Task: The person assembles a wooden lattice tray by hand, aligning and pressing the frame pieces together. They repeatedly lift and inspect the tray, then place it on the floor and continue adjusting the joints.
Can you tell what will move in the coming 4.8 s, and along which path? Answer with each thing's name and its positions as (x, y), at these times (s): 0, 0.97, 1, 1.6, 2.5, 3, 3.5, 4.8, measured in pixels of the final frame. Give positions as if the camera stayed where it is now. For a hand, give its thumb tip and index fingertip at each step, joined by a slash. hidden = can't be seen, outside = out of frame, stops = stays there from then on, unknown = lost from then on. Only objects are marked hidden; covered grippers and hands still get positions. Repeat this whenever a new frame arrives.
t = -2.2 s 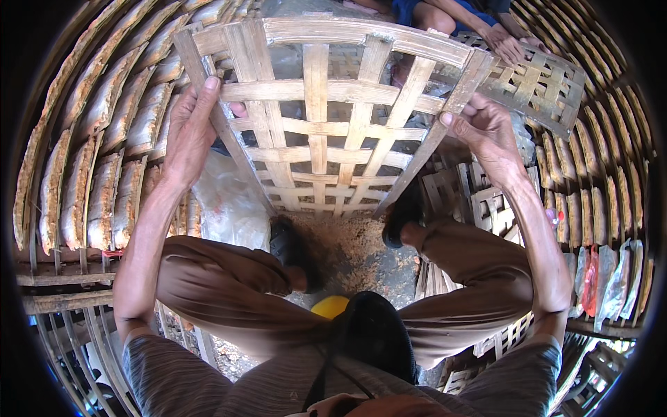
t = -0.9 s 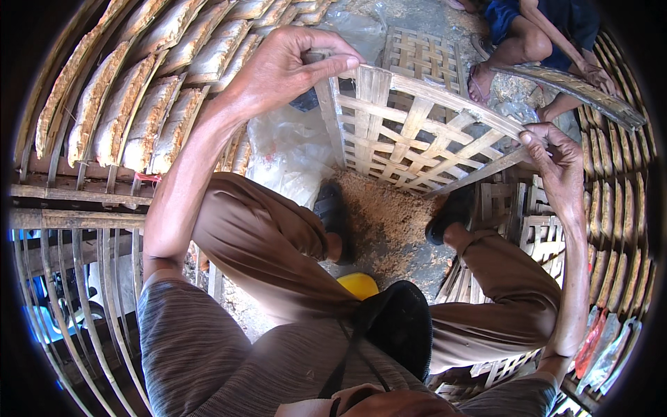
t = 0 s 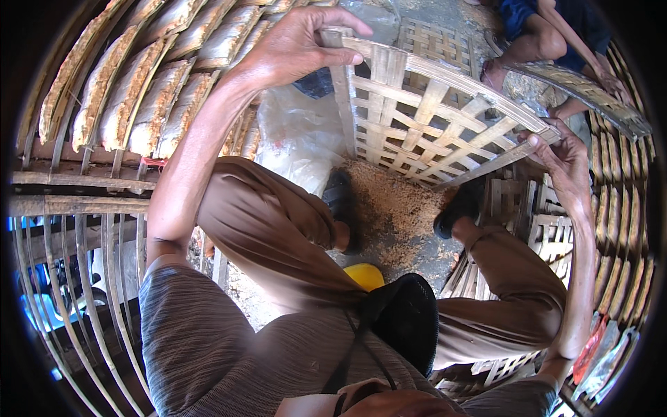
left hand: (362, 61)/(374, 33) (361, 73)/(370, 45) (364, 73)/(371, 47) (350, 73)/(369, 48) (375, 72)/(370, 44) (391, 50)/(384, 37) (366, 14)/outside (356, 48)/(355, 31)
right hand: (533, 137)/(531, 119) (529, 147)/(528, 135) (529, 147)/(528, 135) (529, 147)/(526, 133) (529, 148)/(526, 134) (530, 147)/(527, 135) (531, 140)/(528, 131) (516, 137)/(516, 139)

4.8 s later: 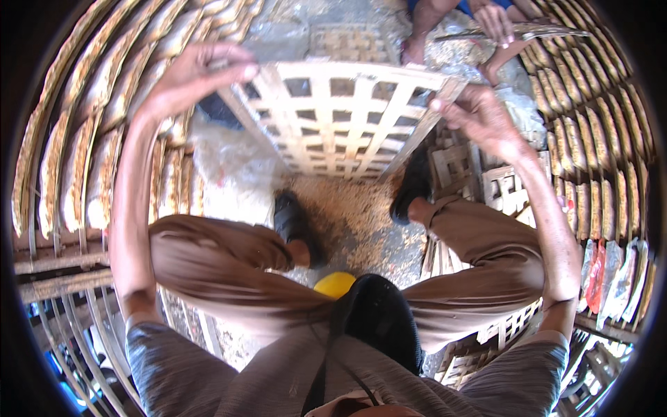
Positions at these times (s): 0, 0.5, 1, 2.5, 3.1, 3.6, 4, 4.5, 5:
woven bamboo lattice tray: (340, 125) (354, 112) (317, 113) (306, 73) (304, 72) (307, 77) (317, 79) (312, 70) (313, 65)
left hand: (246, 77)/(247, 59) (243, 67)/(253, 70) (177, 4)/(200, 19) (157, 31)/(181, 29) (158, 28)/(181, 28) (164, 26)/(187, 26) (172, 17)/(196, 23) (165, 19)/(188, 21) (168, 22)/(191, 21)
right hand: (434, 105)/(438, 106) (476, 47)/(454, 54) (429, 89)/(417, 81) (425, 107)/(415, 88) (421, 123)/(411, 107) (420, 126)/(416, 118) (422, 123)/(419, 124) (425, 114)/(416, 100) (431, 103)/(420, 92)

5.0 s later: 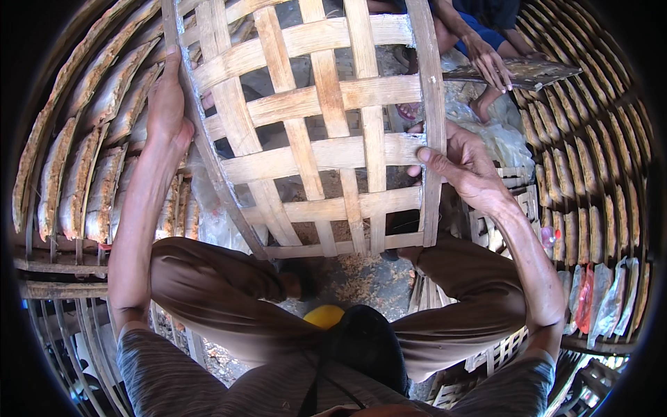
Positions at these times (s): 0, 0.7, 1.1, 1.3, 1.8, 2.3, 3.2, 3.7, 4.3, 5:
woven bamboo lattice tray: (311, 113) (313, 106) (312, 112) (312, 120) (315, 117) (332, 133) (347, 124) (334, 112) (329, 117) (334, 118)
left hand: (176, 51)/(198, 52) (175, 50)/(197, 51) (175, 50)/(197, 51) (178, 49)/(202, 55) (184, 56)/(205, 66) (221, 82)/(233, 83) (229, 103)/(235, 147) (202, 61)/(229, 65) (193, 58)/(219, 63) (194, 53)/(219, 64)
right hand: (417, 152)/(408, 140) (431, 136)/(416, 136) (431, 146)/(415, 138) (416, 150)/(410, 154) (433, 129)/(412, 134) (449, 113)/(432, 96) (479, 69)/(453, 75) (463, 81)/(451, 78) (476, 89)/(469, 74) (487, 88)/(464, 91)

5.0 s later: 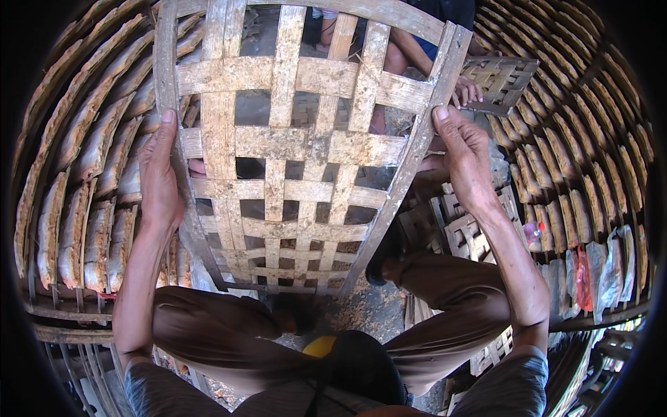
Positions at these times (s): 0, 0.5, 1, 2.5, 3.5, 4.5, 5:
woven bamboo lattice tray: (296, 167) (296, 176) (295, 189) (293, 200) stops
left hand: (168, 116)/(192, 123) (171, 119)/(193, 119) (170, 118)/(193, 114) (190, 116)/(205, 120) (180, 111)/(197, 111) (188, 114)/(202, 113) (174, 116)/(183, 105)
right hand: (435, 111)/(415, 117) (436, 122)/(444, 98) (448, 112)/(452, 111) (432, 166)/(430, 155) (402, 180)/(404, 168) (401, 193)/(393, 156) (387, 184)/(393, 182)

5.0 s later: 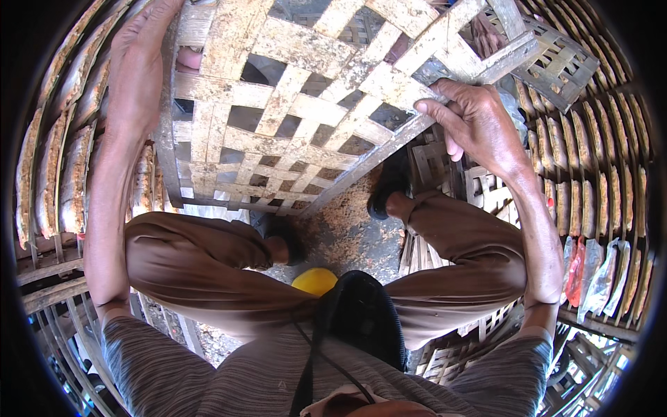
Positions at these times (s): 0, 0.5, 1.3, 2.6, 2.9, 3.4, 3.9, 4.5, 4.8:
left hand: (163, 6)/outside outside outside (142, 12)/outside (147, 7)/outside (144, 7)/outside (142, 7)/outside (157, 1)/outside outside
right hand: (424, 105)/(427, 106) (426, 105)/(425, 101) (439, 91)/(434, 66) (447, 72)/(449, 62) (430, 92)/(443, 96) (443, 69)/(440, 49) (446, 57)/(456, 60) (449, 57)/(449, 40) (467, 49)/(459, 52)

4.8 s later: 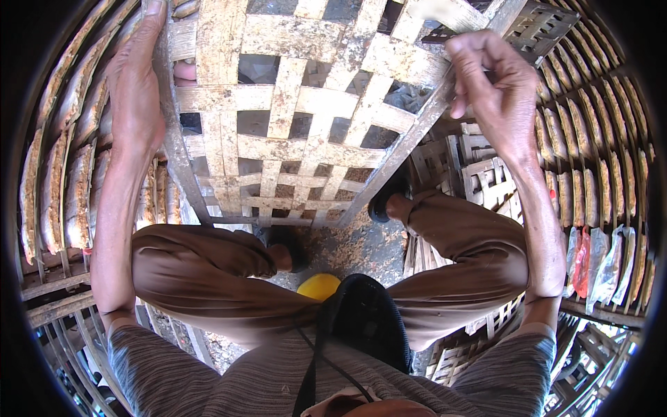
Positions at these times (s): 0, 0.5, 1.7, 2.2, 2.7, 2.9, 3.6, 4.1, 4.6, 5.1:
woven bamboo lattice tray: (300, 117) (294, 111) (284, 121) (282, 115) (278, 115) (277, 110) (274, 112) (282, 114) (272, 103) (280, 115)
left hand: (149, 22)/(172, 13) (145, 30)/(165, 19) (150, 4)/outside (150, 3)/outside (144, 9)/outside (135, 14)/outside (129, 14)/(161, 5) (140, 2)/outside (128, 12)/(156, 6) (142, 8)/outside
right hand: (452, 47)/(445, 50) (416, 67)/(434, 58) (416, 102)/(412, 92) (422, 105)/(417, 88) (410, 91)/(414, 84) (413, 88)/(412, 76) (413, 114)/(425, 117) (393, 131)/(390, 123) (406, 135)/(418, 125) (392, 139)/(386, 121)

